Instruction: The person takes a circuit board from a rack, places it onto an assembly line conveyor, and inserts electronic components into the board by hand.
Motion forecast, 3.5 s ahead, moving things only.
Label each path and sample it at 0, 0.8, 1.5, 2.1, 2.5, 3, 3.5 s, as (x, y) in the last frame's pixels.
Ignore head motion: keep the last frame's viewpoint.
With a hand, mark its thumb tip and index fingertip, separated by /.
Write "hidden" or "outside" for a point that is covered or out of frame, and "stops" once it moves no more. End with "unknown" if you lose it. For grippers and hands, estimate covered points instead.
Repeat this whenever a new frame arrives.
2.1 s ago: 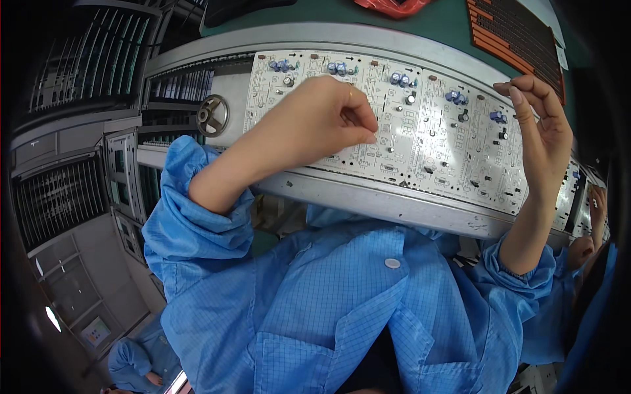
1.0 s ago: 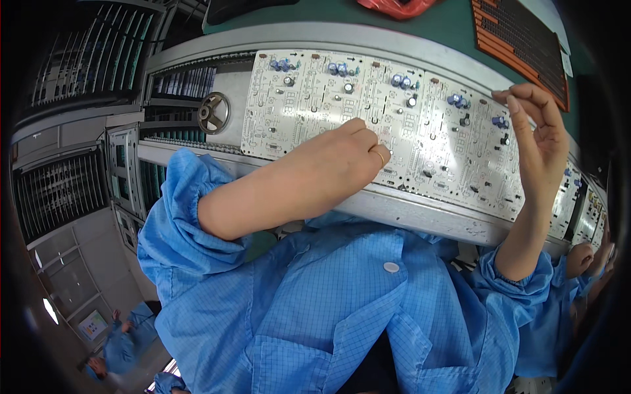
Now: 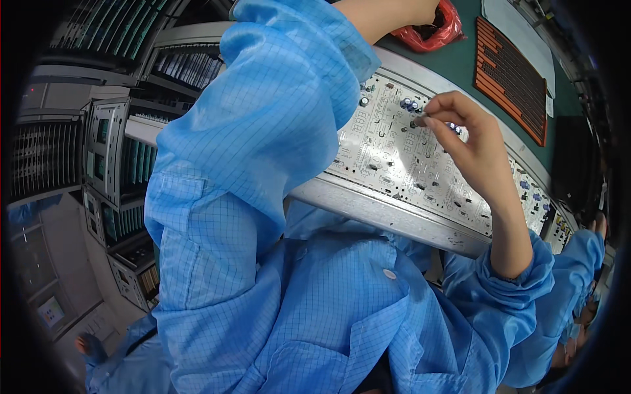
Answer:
small black transistor: hidden (360, 42) (360, 53) (360, 61) (364, 66) (362, 66) (347, 81)
small dark electronic component: (419, 121) (379, 93) (382, 95) (373, 100) (373, 101) hidden hidden
left hand: (425, 6)/(426, 5) (359, 37)/(359, 40) (362, 48)/(363, 50) (359, 61)/(360, 57) (363, 67)/(364, 63) (359, 69)/(360, 63) (344, 85)/(349, 75)
right hand: (430, 125)/(432, 114) (386, 96)/(390, 90) (387, 97)/(390, 93) (383, 105)/(384, 101) (384, 109)/(383, 103) (460, 87)/(458, 78) (511, 100)/(512, 92)

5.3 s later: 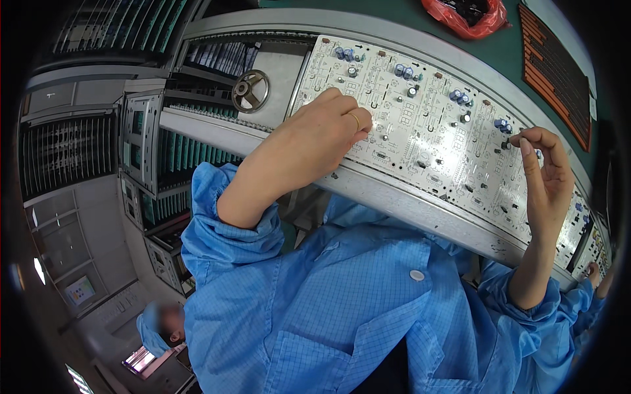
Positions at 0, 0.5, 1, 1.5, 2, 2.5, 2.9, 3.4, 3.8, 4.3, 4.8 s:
white circuit board panel: (340, 97) (340, 97) (340, 97) (395, 123) (408, 126) (431, 131) (441, 136) stops
white circuit board panel: (483, 160) (483, 160) (483, 160) (522, 188) (527, 188) (532, 199) stops
small dark electronic component: hidden (497, 151) (504, 154) (461, 214) (456, 192) (481, 193) (500, 166) (459, 112) (426, 90) (422, 91) (419, 93)
left hand: (361, 136)/(364, 130) (361, 140)/(364, 133) (314, 91)/(320, 72) (299, 97)/(312, 93) (314, 98)/(327, 95) (321, 103)/(338, 94) (418, 7)/outside outside outside outside (396, 40)/(394, 27)

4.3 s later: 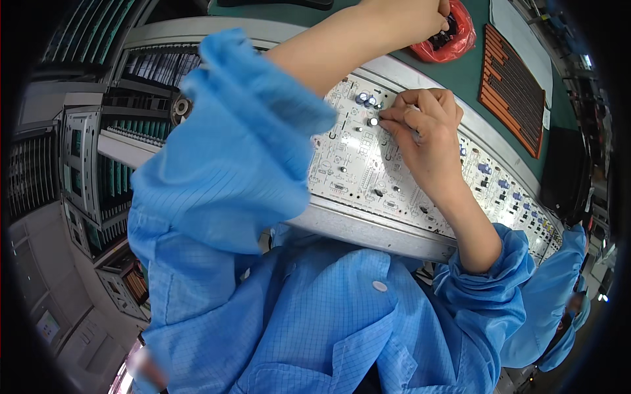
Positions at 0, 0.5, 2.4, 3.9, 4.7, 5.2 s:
small black transistor: hidden (375, 69) (330, 68) (341, 74) (354, 117) (366, 129)
green disc capacitor: hidden hidden hidden (533, 140) (455, 126) (456, 131)
left hand: (440, 20)/(437, 12) (371, 75)/(368, 58) (335, 63)/(335, 60) (335, 74)/(337, 67) (353, 121)/(360, 109) (361, 129)/(366, 118)
right hand: (388, 127)/(388, 117) (389, 131)/(388, 119) (568, 174)/(564, 167) (541, 144)/(529, 119) (460, 132)/(461, 124) (461, 131)/(461, 124)

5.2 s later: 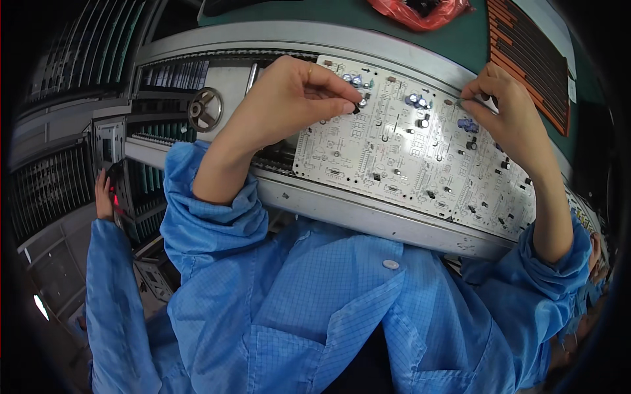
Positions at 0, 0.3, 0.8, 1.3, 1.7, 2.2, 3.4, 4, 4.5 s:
small black transistor: (356, 108) (358, 112) (348, 117) (328, 132) (320, 150) (321, 150) (316, 159) stops
green disc capacitor: hidden hidden hidden hidden hidden hidden hidden (446, 46) (341, 58)
left hand: (349, 108)/(356, 96) (353, 111)/(356, 102) (346, 111)/(344, 110) (317, 136)/(319, 128) (312, 153)/(313, 144) (312, 153)/(314, 145) (300, 218)/(308, 215) (311, 218)/(313, 218) (319, 222)/(320, 219)
right hand: (470, 102)/(470, 95) (469, 103)/(471, 95) (468, 100)/(468, 92) (524, 98)/(510, 80) (538, 111)/(515, 88) (531, 115)/(506, 95) (419, 75)/(415, 64) (444, 49)/(427, 24) (359, 55)/(351, 43)

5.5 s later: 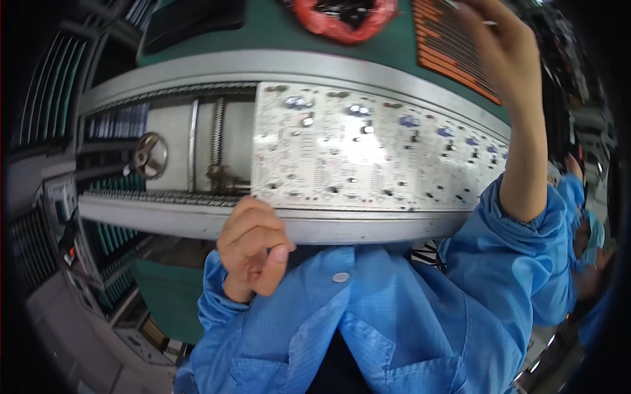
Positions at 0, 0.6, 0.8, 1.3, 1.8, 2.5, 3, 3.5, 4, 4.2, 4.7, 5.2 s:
green disc capacitor: hidden hidden hidden hidden hidden (476, 119) (464, 126) (465, 129) stops
left hand: (289, 246)/(286, 241) (292, 232)/(287, 233) (340, 243)/(333, 242) (374, 254)/(372, 251) (376, 253)/(374, 252) (376, 253)/(376, 251) (375, 259)/(375, 254) stops
right hand: (459, 21)/(460, 16) (535, 104)/(529, 102) (532, 102)/(525, 99) (542, 105)/(538, 98) (567, 112)/(561, 98) (479, 124)/(478, 119) (468, 128)/(467, 123) (469, 130)/(468, 124) (470, 132)/(470, 127) (470, 129)/(470, 124) (473, 133)/(473, 127) (476, 134)/(475, 128)

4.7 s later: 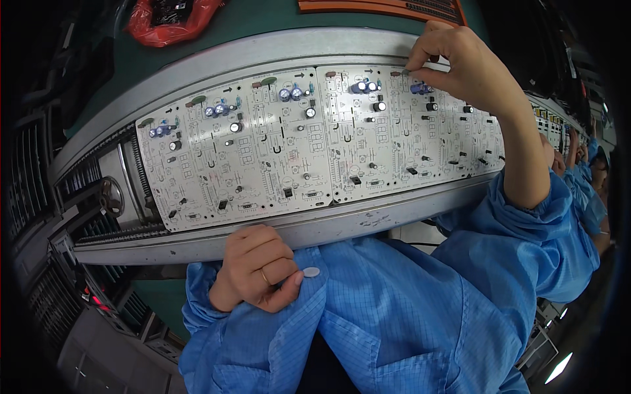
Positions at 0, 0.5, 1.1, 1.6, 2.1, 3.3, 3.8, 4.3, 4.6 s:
green disc capacitor: hidden hidden hidden hidden (443, 40) (343, 68) (343, 69) (337, 69) (337, 69)
left hand: (300, 270)/(290, 270) (298, 271)/(289, 268) (365, 263)/(372, 206) (368, 257)/(373, 202) (362, 253)/(379, 204) (289, 270)/(298, 248) (291, 268)/(299, 248) (138, 205)/(141, 184) (148, 204)/(156, 180)
right hand: (420, 74)/(418, 66) (419, 75)/(416, 67) (425, 76)/(421, 68) (425, 83)/(426, 73) (438, 46)/(421, 19) (361, 69)/(353, 60) (361, 69)/(355, 59) (394, 158)/(391, 146) (268, 295)/(262, 289)

